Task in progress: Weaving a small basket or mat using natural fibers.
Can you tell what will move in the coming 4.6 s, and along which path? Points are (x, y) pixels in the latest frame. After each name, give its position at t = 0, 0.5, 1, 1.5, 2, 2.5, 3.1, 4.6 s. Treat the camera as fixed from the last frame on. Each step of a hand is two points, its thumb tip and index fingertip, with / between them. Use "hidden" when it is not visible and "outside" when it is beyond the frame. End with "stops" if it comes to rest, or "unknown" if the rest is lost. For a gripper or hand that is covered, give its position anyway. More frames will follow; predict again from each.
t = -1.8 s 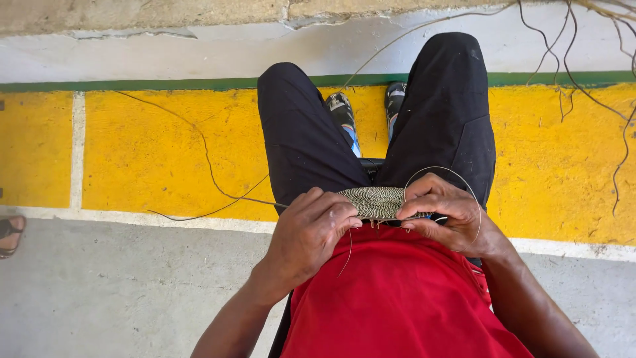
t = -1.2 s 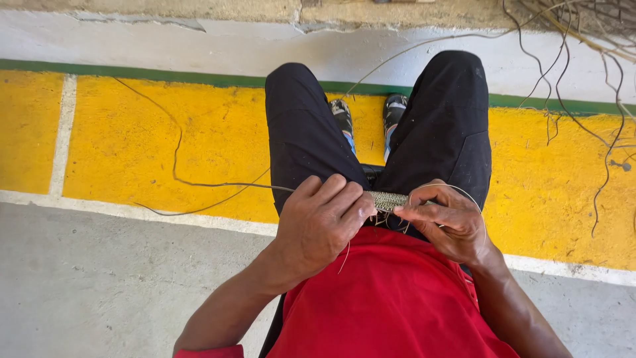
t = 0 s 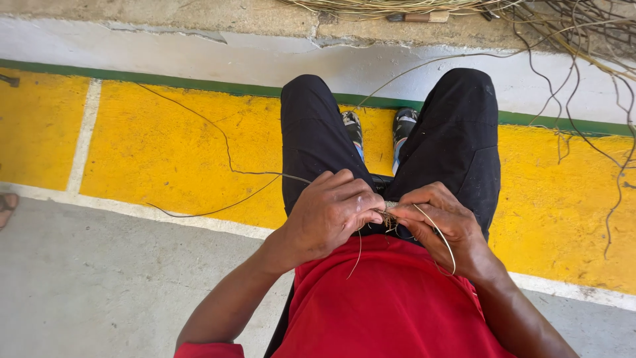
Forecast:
small round woven fiber mat: (389, 208) (394, 207) (401, 207) (415, 195) (410, 187) (405, 184) (404, 187) (416, 191)
pale weaving fiber strand: (443, 237) (465, 212) (457, 217) (459, 191) (472, 116) (475, 92) (504, 212) (474, 255)
left hand: (381, 222)/(382, 208) (386, 225)/(382, 209) (399, 226)/(400, 213) (414, 181)/(417, 175) (416, 163)/(418, 160) (420, 152)/(425, 149) (425, 152)/(421, 153) (410, 173)/(435, 166)
right hand: (403, 227)/(393, 212) (414, 230)/(411, 210) (411, 233)/(415, 208) (427, 157)/(420, 156) (471, 120)/(463, 130) (481, 180)/(475, 163) (579, 260)/(550, 254) (436, 161)/(429, 151)

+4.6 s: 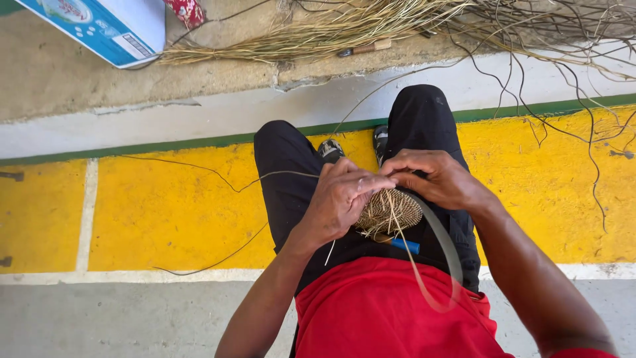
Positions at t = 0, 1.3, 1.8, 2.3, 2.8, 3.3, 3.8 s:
pale weaving fiber strand: (449, 259) (418, 123) (406, 111) (427, 112) (413, 108) (423, 107) (424, 159)
left hand: (374, 193)/(394, 182) (381, 191)/(398, 187) (380, 177)/(383, 176) (380, 170)/(382, 176) (381, 197)/(390, 178) (391, 196)/(396, 182) (388, 188)/(391, 179)
right hand: (396, 178)/(387, 170) outside (538, 144)/(540, 110) (428, 226)/(417, 221) (428, 191)/(435, 184) (433, 173)/(441, 168) (399, 231)/(401, 184)

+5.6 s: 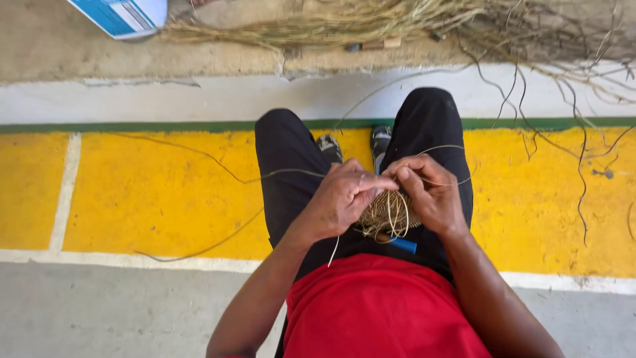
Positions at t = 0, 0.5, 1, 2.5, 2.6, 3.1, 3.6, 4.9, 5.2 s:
small round woven fiber mat: (384, 211) (390, 197) (381, 199) (378, 202) (379, 205) (384, 208) (384, 200) (391, 205) (384, 201)
pale weaving fiber strand: (447, 147) (402, 118) (429, 133) (435, 126) (420, 112) (447, 243) (409, 235) (413, 124) (412, 111)
left hand: (378, 191)/(395, 184) (378, 185)/(392, 179) (375, 174)/(384, 170) (373, 182)/(386, 169) (373, 185)/(386, 174) (376, 196)/(389, 187) (368, 190)/(386, 182) (378, 183)/(383, 167) (371, 180)/(379, 174)
right hand: (402, 168)/(395, 166) outside (617, 185)/(631, 182) (387, 188)/(387, 180) (394, 196)/(389, 186) (387, 185)/(383, 181) (387, 162)/(377, 157) (499, 17)/(471, 41) unknown

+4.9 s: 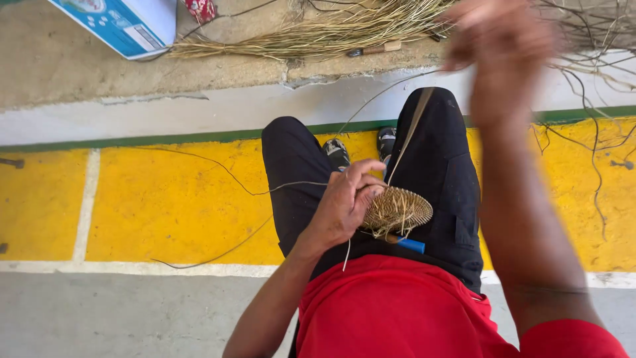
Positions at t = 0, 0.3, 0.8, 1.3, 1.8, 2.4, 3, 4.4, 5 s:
small round woven fiber mat: (393, 209) (385, 206) (384, 202) (386, 206) (386, 207) (385, 208) (383, 211) (388, 235) (384, 227)
pale weaving fiber strand: (412, 129) (411, 117) (408, 94) (413, 95) (423, 99) (423, 103) (449, 116) (470, 315) (449, 282)
left hand: (379, 188)/(384, 172) (373, 184)/(380, 178) (380, 192)/(385, 176) (384, 192)/(386, 178) (386, 192)/(387, 179) (387, 194)/(387, 180) (381, 200)/(393, 183) (382, 234)/(381, 226) (379, 227)/(376, 219)

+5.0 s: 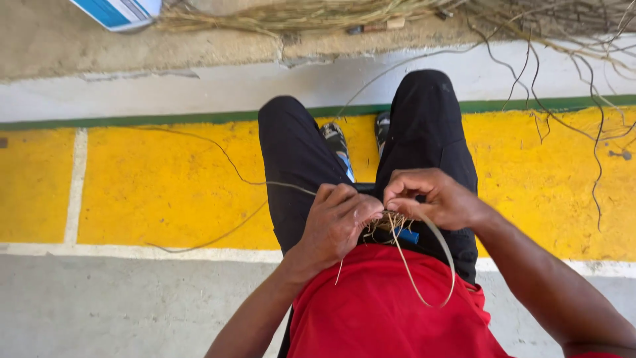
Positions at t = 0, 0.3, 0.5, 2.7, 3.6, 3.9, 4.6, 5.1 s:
small round woven fiber mat: (386, 216) (389, 212) (382, 210) (383, 185) (373, 175) (373, 179) (380, 191) (383, 192)
blue-handled awl: (402, 235) (402, 235) (402, 235) (402, 235) (389, 228) (388, 229) (416, 216) (421, 228)
pale weaving fiber strand: (450, 273) (418, 138) (405, 172) hidden (372, 115) (372, 106) (416, 103) (408, 102)
left hand: (380, 215)/(377, 207) (381, 213)/(379, 206) (376, 210)/(374, 202) (373, 180)/(383, 164) (371, 153)/(362, 139) (372, 158)/(363, 143) (382, 185)/(370, 172) (381, 190)/(370, 180)
right hand: (393, 205)/(392, 206) (440, 82)/(441, 90) (408, 202)/(402, 185) unknown

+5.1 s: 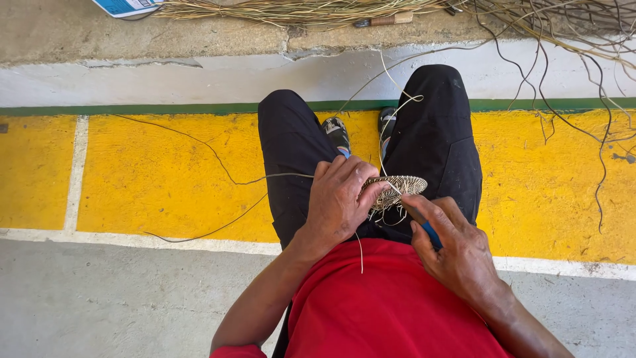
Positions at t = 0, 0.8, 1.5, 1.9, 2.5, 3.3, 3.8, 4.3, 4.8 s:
small round woven fiber mat: (388, 188) (392, 194) (391, 191) (389, 192) (391, 195) (388, 199) (380, 221) (376, 219) (383, 217)
blue-handled awl: (425, 226) (420, 221) (413, 216) (421, 224) (417, 224) (425, 245) (440, 239) stops
pale weaving fiber strand: (415, 98) (424, 105) (422, 104) (413, 106) (414, 105) (420, 112) (475, 172) (470, 162) (464, 157)
left hand: (386, 186)/(375, 176) (392, 196)/(384, 186) (392, 200)/(385, 190) (388, 199)/(378, 189) (390, 203)/(387, 187) (387, 193)/(385, 181) (365, 234)/(357, 215) (357, 234)/(353, 223) (373, 228)/(371, 219)
right hand: (415, 229)/(411, 196) (416, 231)/(411, 200) (411, 226)/(401, 197) (404, 229)/(398, 197) (404, 231)/(396, 198) (419, 249)/(417, 229) (411, 243)/(406, 227) (409, 246)/(395, 231) (408, 237)/(389, 222)

